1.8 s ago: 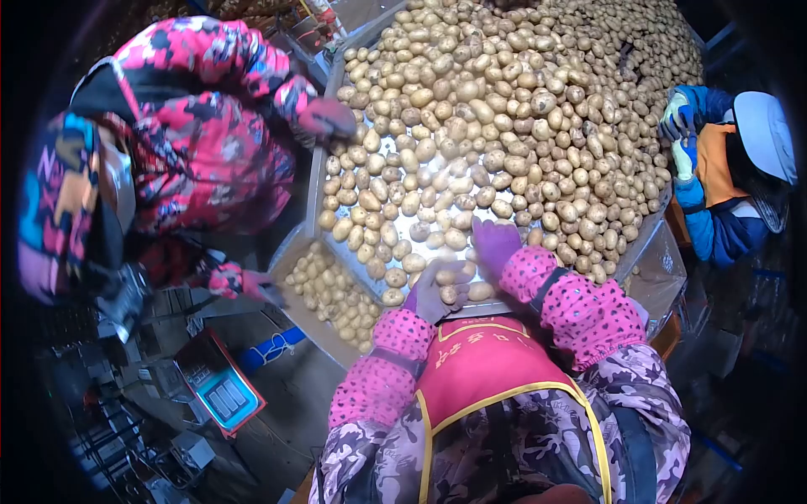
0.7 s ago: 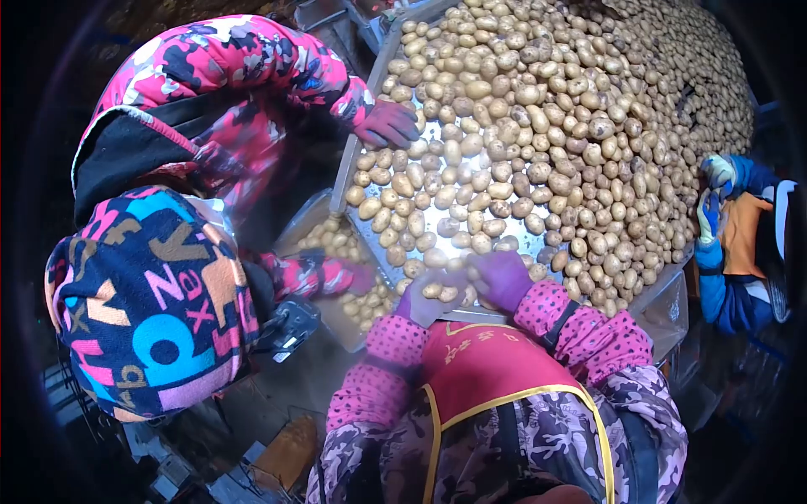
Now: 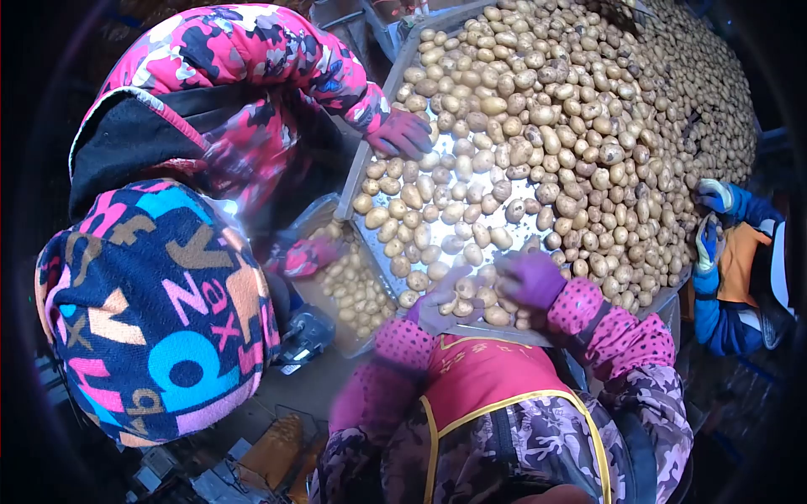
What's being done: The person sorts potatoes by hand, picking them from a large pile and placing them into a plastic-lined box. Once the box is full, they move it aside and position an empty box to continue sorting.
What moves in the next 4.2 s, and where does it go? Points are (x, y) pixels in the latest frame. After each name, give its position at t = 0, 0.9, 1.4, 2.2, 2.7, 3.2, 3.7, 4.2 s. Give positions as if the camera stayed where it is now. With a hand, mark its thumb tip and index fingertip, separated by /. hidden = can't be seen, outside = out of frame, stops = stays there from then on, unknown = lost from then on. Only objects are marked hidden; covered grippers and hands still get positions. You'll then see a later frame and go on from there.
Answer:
handful of small potatoes: (462, 297) (482, 288) (436, 287) (441, 294) (460, 270) (470, 269) (465, 271) (455, 288)
left hand: (449, 290)/(471, 268) (475, 274)/(495, 266) (430, 272)/(450, 264) (415, 280)/(449, 271) (486, 296)/(459, 258) (484, 278)/(474, 254) (435, 253)/(467, 245) (459, 279)/(470, 268)
right hand: (509, 284)/(499, 267) (498, 206)/(495, 197) (455, 283)/(453, 270) (489, 245)/(489, 245) (487, 249)/(483, 246) (494, 258)/(493, 235) (462, 213)/(457, 198) (447, 168)/(447, 156)

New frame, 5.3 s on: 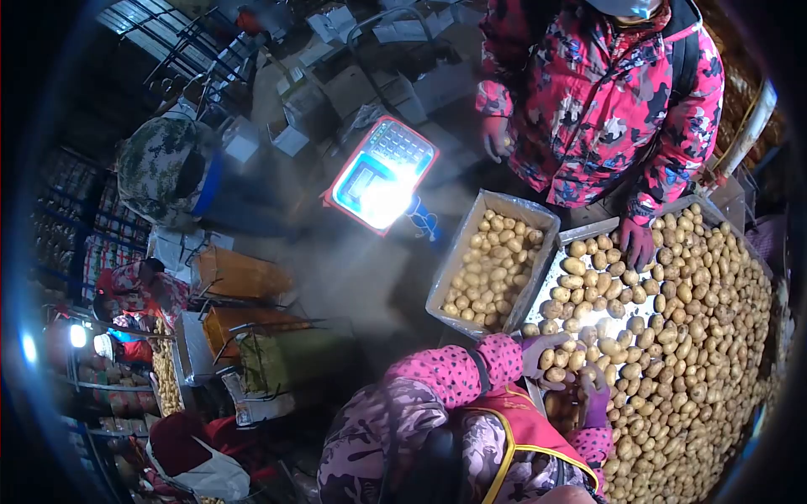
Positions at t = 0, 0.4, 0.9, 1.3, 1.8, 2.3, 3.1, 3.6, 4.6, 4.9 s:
handful of small potatoes: (564, 360) (548, 355) hidden hidden hidden hidden hidden hidden hidden hidden
left hand: (567, 336)/(580, 348) (553, 334)/(562, 345) (565, 379)/(568, 375) (543, 389)/(544, 391) (539, 371)/(533, 376) (538, 380)/(538, 373) (528, 388)/(537, 370) (517, 390)/(530, 373) (543, 353)/(558, 336) (590, 313)/(608, 289)
right hand: (585, 375)/(588, 363) (567, 372)/(575, 357) (603, 405)/(622, 399) (580, 403)/(596, 397) (564, 414)/(587, 410) (562, 416)/(583, 412) (563, 415)/(591, 409) (575, 439)/(596, 440) (577, 441)/(597, 444) (580, 442)/(601, 445)

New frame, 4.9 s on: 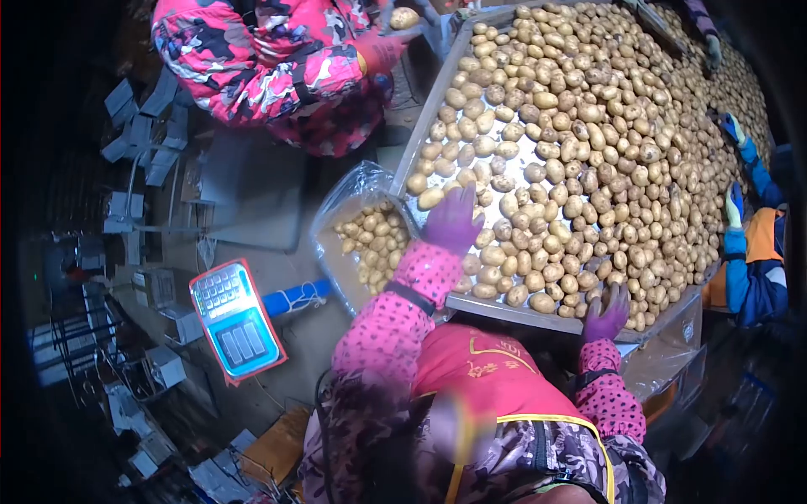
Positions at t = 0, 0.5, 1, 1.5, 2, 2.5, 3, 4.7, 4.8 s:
left hand: (482, 220)/(473, 187) (497, 187)/(498, 170) (523, 196)/(517, 191) (525, 233)/(536, 237) (536, 228)/(541, 236) (537, 225)/(543, 233) (558, 246)/(561, 224) (516, 271)/(528, 275) (517, 287)/(524, 273)
right hand: (598, 299)/(617, 283) (599, 301)/(616, 283) (564, 254)/(569, 228) (585, 225)/(589, 194) (577, 175)/(580, 145) (608, 143)/(607, 136) (593, 145)/(594, 139) (539, 253)/(541, 244) (542, 260)/(544, 245)

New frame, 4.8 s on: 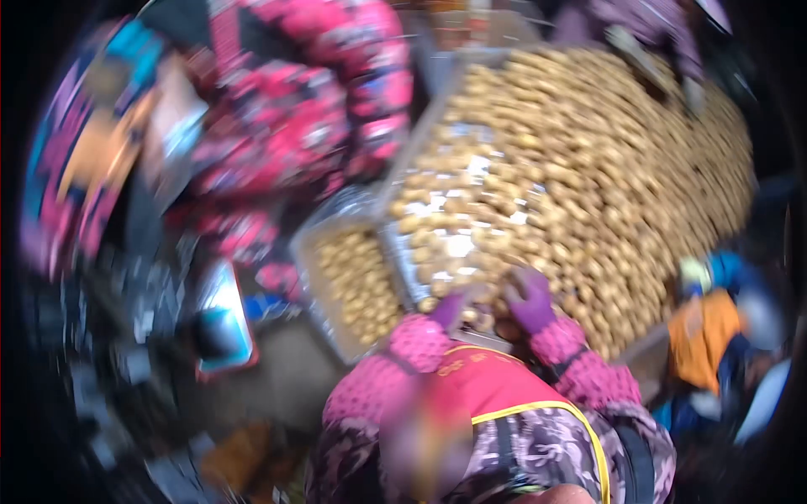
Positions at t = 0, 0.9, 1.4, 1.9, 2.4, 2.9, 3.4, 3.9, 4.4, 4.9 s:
handful of large potatoes: hidden (510, 258) (493, 282) (484, 297) (461, 321) (457, 319) (493, 313) (547, 319) (571, 309) (573, 302)
left hand: (485, 312)/(492, 300) (500, 233)/(511, 240) (501, 276)/(509, 265) (463, 266)/(499, 265) (451, 298)/(472, 296) (450, 295)/(471, 299) (488, 290)/(509, 291) (543, 287)/(569, 304) (570, 282)/(591, 288) (576, 278)/(592, 281)
right hand: (511, 289)/(514, 275) (551, 171)/(548, 161) (516, 210)/(512, 194) (542, 270)/(538, 249) (524, 236)/(515, 215) (525, 304)/(527, 288) (564, 263)/(569, 244) (605, 310)/(633, 298) (572, 278)/(583, 253) (647, 238)/(656, 237)

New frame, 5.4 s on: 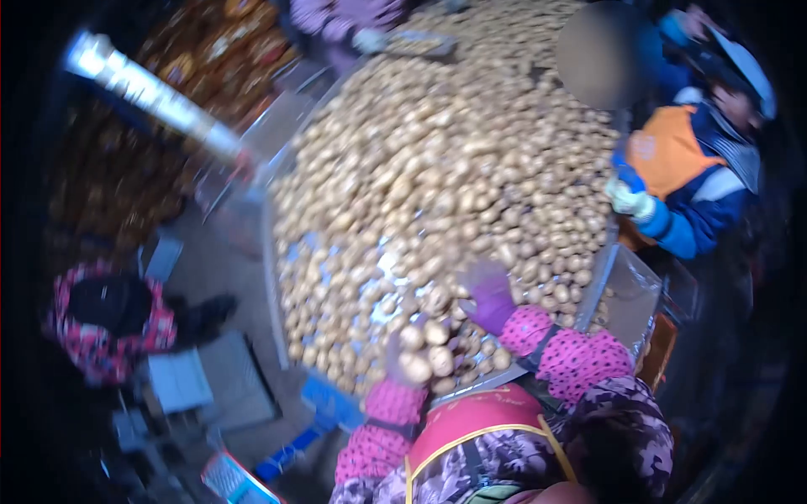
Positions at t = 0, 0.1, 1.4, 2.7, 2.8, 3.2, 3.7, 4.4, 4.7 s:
handful of large potatoes: (425, 352) (423, 355) (409, 319) (428, 347) (434, 352) (474, 384) (536, 382) (644, 352) (598, 351)
pair of large potatoes: hidden hidden hidden (503, 309) (504, 339) (528, 398) (567, 404) hidden hidden
left hand: (398, 332)/(432, 314) (391, 333)/(432, 319) (383, 303)/(403, 287) (406, 321)/(427, 303) (411, 329)/(434, 314) (460, 356)/(490, 350) (529, 352)/(553, 351) (650, 341)/(660, 354) (588, 328)/(604, 335)
right hand: (460, 310)/(455, 280) (454, 317)/(448, 288) (450, 177)/(444, 165) (519, 285)/(490, 277) (525, 315)/(494, 304) (543, 383)/(526, 366) (594, 394)/(576, 375) (626, 349)/(630, 334) (610, 354)/(624, 330)

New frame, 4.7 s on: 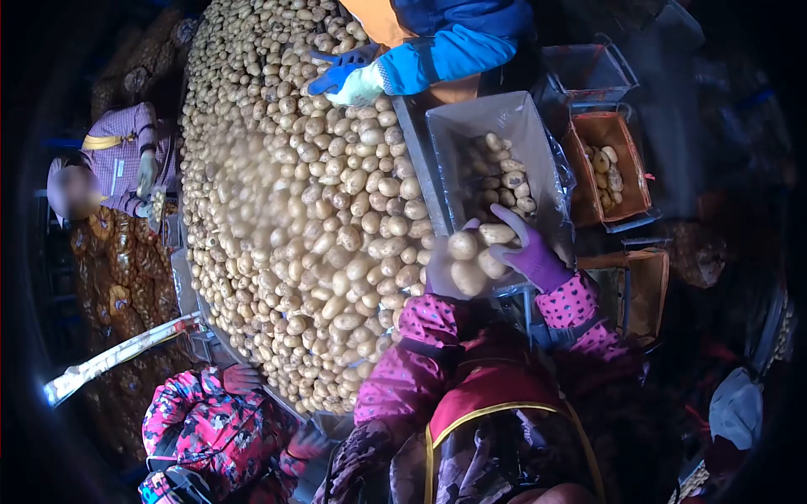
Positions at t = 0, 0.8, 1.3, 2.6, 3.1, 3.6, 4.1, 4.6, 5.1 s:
long pale potato: hidden hidden hidden (301, 303) (313, 338) (343, 347) (358, 345) (383, 341) (384, 343)
blemished round potato: hidden hidden hidden hidden hidden (312, 284) (446, 306) (553, 344) (567, 324)
left hand: (447, 239)/(475, 230) (449, 187)/(465, 183) (489, 261)/(497, 252) (311, 322)/(292, 305) (331, 361)/(316, 344) (328, 345)/(345, 330) (346, 329)/(368, 326) (370, 324)/(389, 335) (380, 328)/(392, 328)
right hand: (492, 250)/(495, 205) (555, 195)/(543, 184) (531, 266)/(530, 233) (371, 331)/(356, 313) (323, 306)/(313, 291) (313, 290)/(312, 280) (445, 312)/(443, 302) (540, 351)/(540, 350) (570, 317)/(569, 324)

